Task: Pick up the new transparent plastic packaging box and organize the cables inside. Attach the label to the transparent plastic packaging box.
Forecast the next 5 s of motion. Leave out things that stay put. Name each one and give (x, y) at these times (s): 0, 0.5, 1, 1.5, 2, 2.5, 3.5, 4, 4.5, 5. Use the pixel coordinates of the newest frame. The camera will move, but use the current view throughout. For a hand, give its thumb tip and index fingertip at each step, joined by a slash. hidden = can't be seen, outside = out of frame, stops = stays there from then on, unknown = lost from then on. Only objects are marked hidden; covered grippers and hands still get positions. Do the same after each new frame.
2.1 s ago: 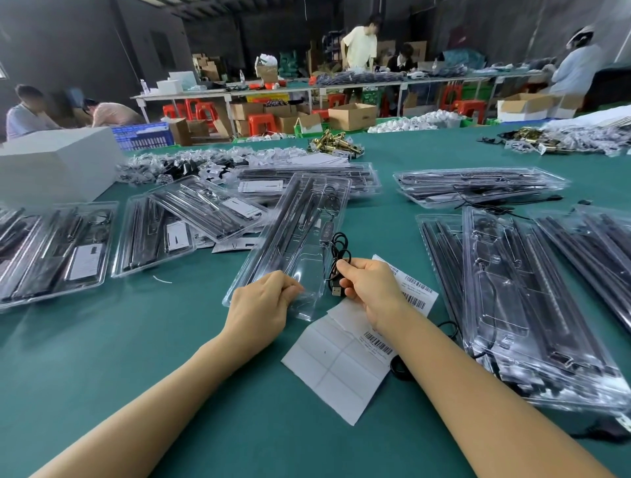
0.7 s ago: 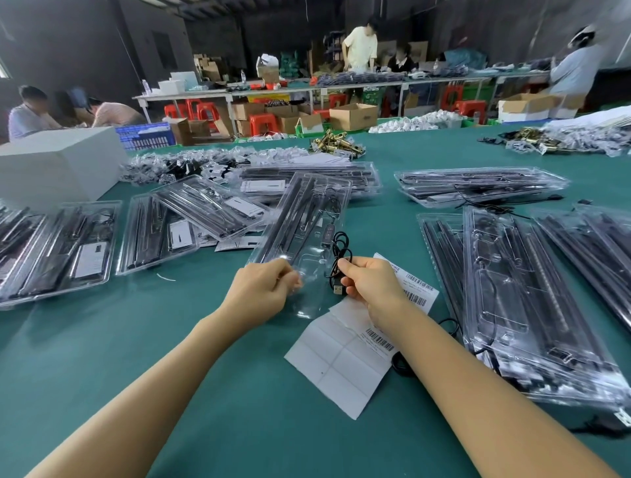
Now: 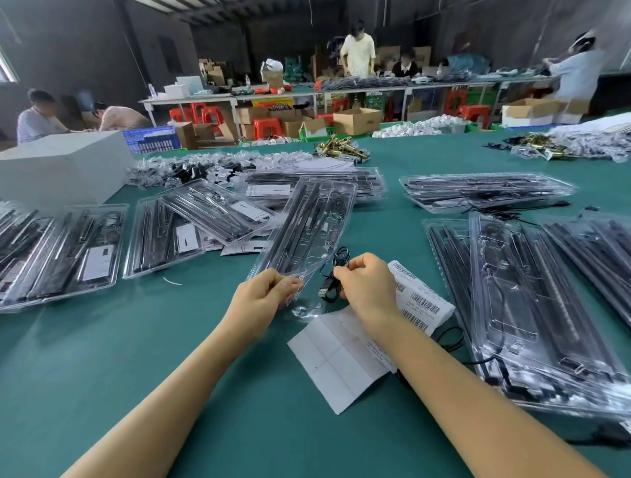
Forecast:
clear plastic packaging box with black rods: (304, 241) (304, 242) (304, 242) (303, 244) (300, 245) (300, 244) (365, 242) stops
coiled black USB cable: (335, 273) (323, 280) (312, 291) (317, 293) (317, 283) (317, 282) hidden hidden hidden (369, 280)
small white product card: (245, 247) (245, 247) (245, 247) (245, 247) (245, 247) (245, 247) (245, 247) (242, 247) (257, 242) (404, 251)
left hand: (289, 280)/(293, 292) (285, 279)/(287, 294) (289, 280)/(292, 292) (299, 289)/(298, 299) (311, 302)/(299, 306) (318, 309)/(301, 309) (341, 308)/(346, 307) unknown
right hand: (339, 269)/(343, 270) (329, 270)/(333, 277) (316, 267)/(324, 289) (322, 272)/(328, 298) (327, 283)/(324, 293) (349, 281)/(347, 280) (307, 225)/(314, 239) (253, 261)/(263, 242) (279, 239)/(285, 248) (398, 260)/(394, 252)

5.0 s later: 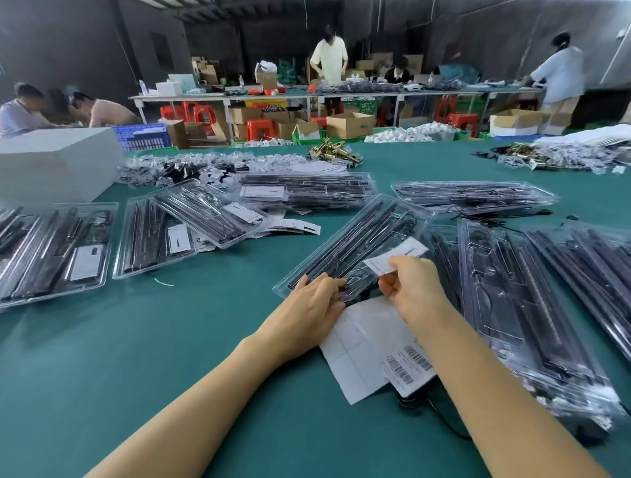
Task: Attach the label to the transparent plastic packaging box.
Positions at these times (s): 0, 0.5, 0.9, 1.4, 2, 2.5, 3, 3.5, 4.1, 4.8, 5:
coiled black USB cable: (361, 284) (353, 292) (355, 298) (351, 297) (347, 302) hidden hidden hidden hidden (344, 285) (344, 285)
small white product card: (395, 256) (388, 270) (374, 275) (374, 277) (369, 280) (354, 280) (342, 281) (348, 278) stops
left hand: (341, 298)/(342, 282) (335, 291)/(324, 291) (336, 289)/(324, 293) (334, 287)/(319, 292) (333, 285)/(319, 293) (330, 281)/(315, 288) (323, 278)/(308, 286) (323, 280)/(309, 287) (314, 299)/(312, 296) (328, 314)/(331, 299) (326, 308)/(329, 298)
right hand: (389, 264)/(386, 256) (383, 281)/(383, 281) (370, 275)/(394, 266) (367, 278)/(389, 270) (364, 287)/(386, 276) (341, 284)/(372, 266) (348, 271)/(350, 274) (321, 289)/(352, 283) (351, 279)/(352, 278) (370, 281)/(373, 277) (371, 282)/(373, 279)

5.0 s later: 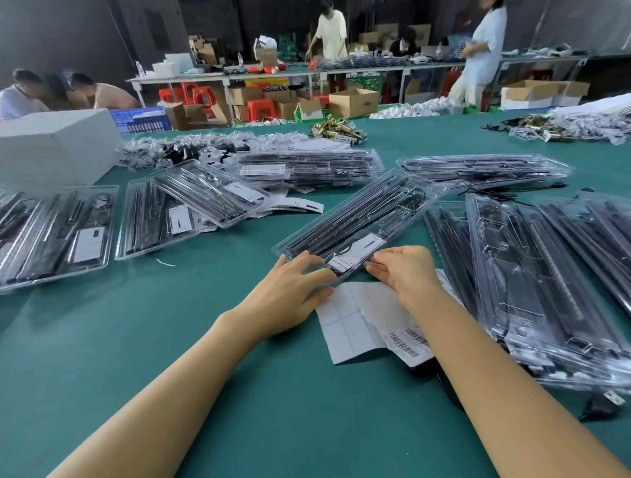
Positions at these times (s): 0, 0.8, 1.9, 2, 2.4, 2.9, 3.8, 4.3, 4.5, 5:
clear plastic packaging box with black rods: (359, 222) (359, 221) (360, 221) (356, 222) (360, 223) (365, 195) (381, 164) (387, 161) (379, 178) (364, 202)
coiled black USB cable: (348, 262) (345, 265) (344, 263) (343, 262) (346, 262) (349, 227) (333, 228) (335, 224) (335, 226) hidden
small white product card: (356, 252) (352, 248) (355, 250) (354, 251) (361, 250) (362, 223) (343, 228) (347, 225) (345, 227) (341, 236)
left hand: (329, 285)/(333, 276) (317, 256)/(315, 263) (333, 285)/(329, 286) (333, 285)/(331, 290) (332, 291)/(340, 286) (327, 250)/(306, 242) (298, 254)/(307, 266) (299, 248)/(304, 253) (306, 255)/(303, 249) (319, 257)/(309, 247)
right hand: (376, 258)/(378, 255) (358, 253)/(360, 259) (344, 258)/(355, 271) (346, 259)/(361, 264) (346, 257)/(361, 263) (347, 227)/(336, 233) (326, 238)/(335, 232) (328, 234)/(338, 226) (335, 234)/(339, 236) (352, 236)/(343, 249)

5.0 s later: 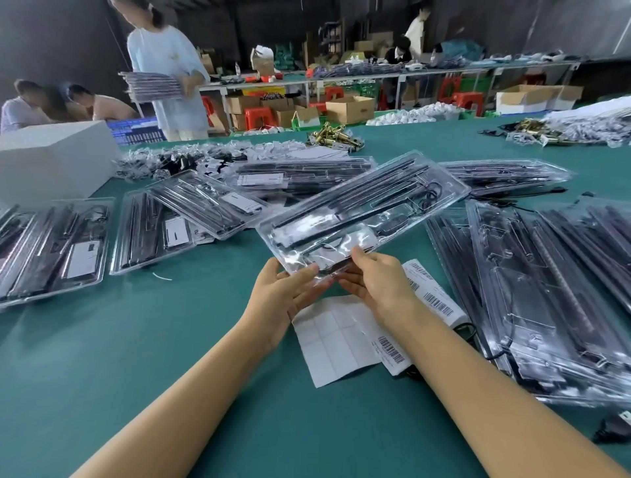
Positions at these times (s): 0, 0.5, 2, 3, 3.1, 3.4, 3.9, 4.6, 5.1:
clear plastic packaging box with black rods: (363, 212) (334, 217) (363, 205) (326, 245) (331, 248) (323, 253) (310, 255) stops
coiled black USB cable: hidden hidden (446, 228) (390, 246) (388, 247) (385, 249) (377, 253) stops
small white product card: (340, 247) (316, 236) (418, 224) hidden hidden hidden hidden hidden hidden
white sheet of barcode labels: (371, 326) (371, 326) (371, 326) (371, 326) (371, 326) (371, 326) (376, 315) (365, 313) (364, 312)
left hand: (318, 270)/(308, 259) (273, 244)/(267, 237) (261, 247)/(257, 237) (229, 257)/(229, 255) (235, 258)/(235, 255) (229, 259)/(230, 272) (320, 282)/(309, 281) (341, 308)/(341, 301) (330, 296)/(327, 272)
right hand: (351, 247)/(343, 260) (345, 254)/(368, 208) (377, 222)/(365, 239) (347, 268)/(349, 293) (350, 261)/(359, 286) (337, 272)/(354, 288) (344, 266)/(337, 277) (383, 255)/(401, 244) (376, 260)/(371, 253)

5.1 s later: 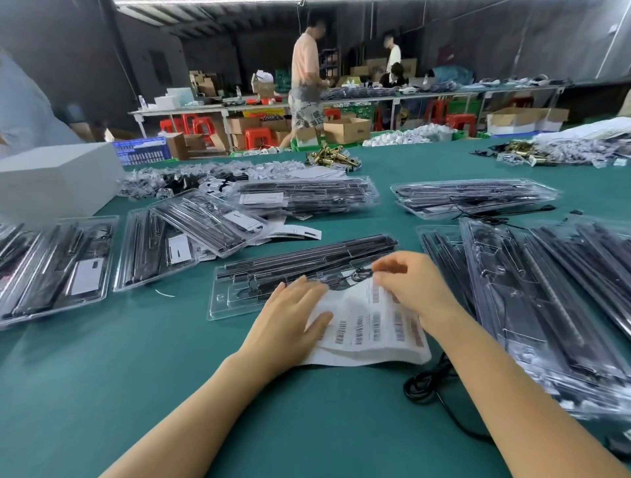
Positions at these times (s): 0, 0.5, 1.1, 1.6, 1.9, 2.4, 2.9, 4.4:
white sheet of barcode labels: (363, 325) (351, 321) (330, 326) (331, 332) (331, 331) (332, 335) (333, 339) (351, 326)
small barcode sticker: (377, 293) (363, 289) (340, 286) (340, 294) (340, 293) (339, 296) (335, 298) (374, 274)
left hand: (330, 311)/(327, 288) (333, 292)/(335, 277) (314, 289)/(320, 290) (320, 295)/(321, 282) (321, 295)/(322, 277) (328, 299)/(329, 283) (327, 304)/(326, 281) (362, 331)/(369, 303)
right hand: (374, 276)/(369, 270) (353, 265)/(348, 259) (332, 289)/(344, 282) (321, 291)/(338, 288) (320, 290)/(336, 289) (325, 287)/(339, 292) (335, 287)/(337, 297) (375, 256)/(371, 261)

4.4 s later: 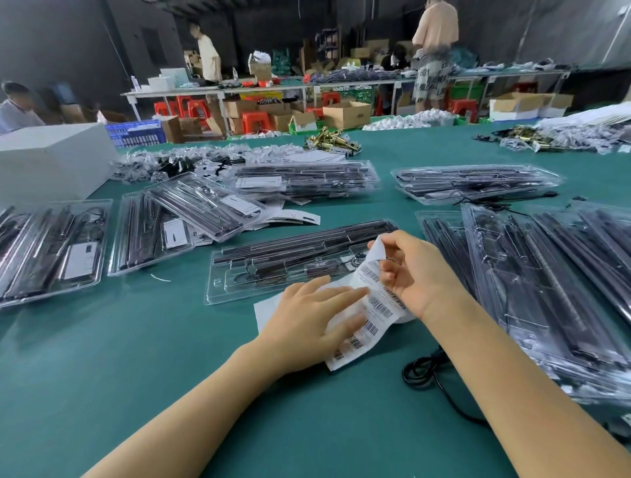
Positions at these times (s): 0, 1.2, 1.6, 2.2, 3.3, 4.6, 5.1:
white sheet of barcode labels: (350, 310) (367, 313) (371, 307) stops
small barcode sticker: (375, 258) (355, 219) (321, 259) (274, 253) (322, 291) (257, 254) (262, 264)
left hand: (361, 316)/(369, 288) (349, 290)/(356, 284) (301, 265)/(297, 261) (264, 256)/(259, 242) (304, 288)/(309, 277) (255, 250)/(252, 256) (256, 249)/(249, 259)
right hand: (375, 241)/(371, 245) (374, 226)/(361, 224) (346, 257)/(339, 254) (337, 275)/(333, 269) (320, 280)/(321, 271) (331, 280)/(327, 278) (331, 281)/(325, 279)

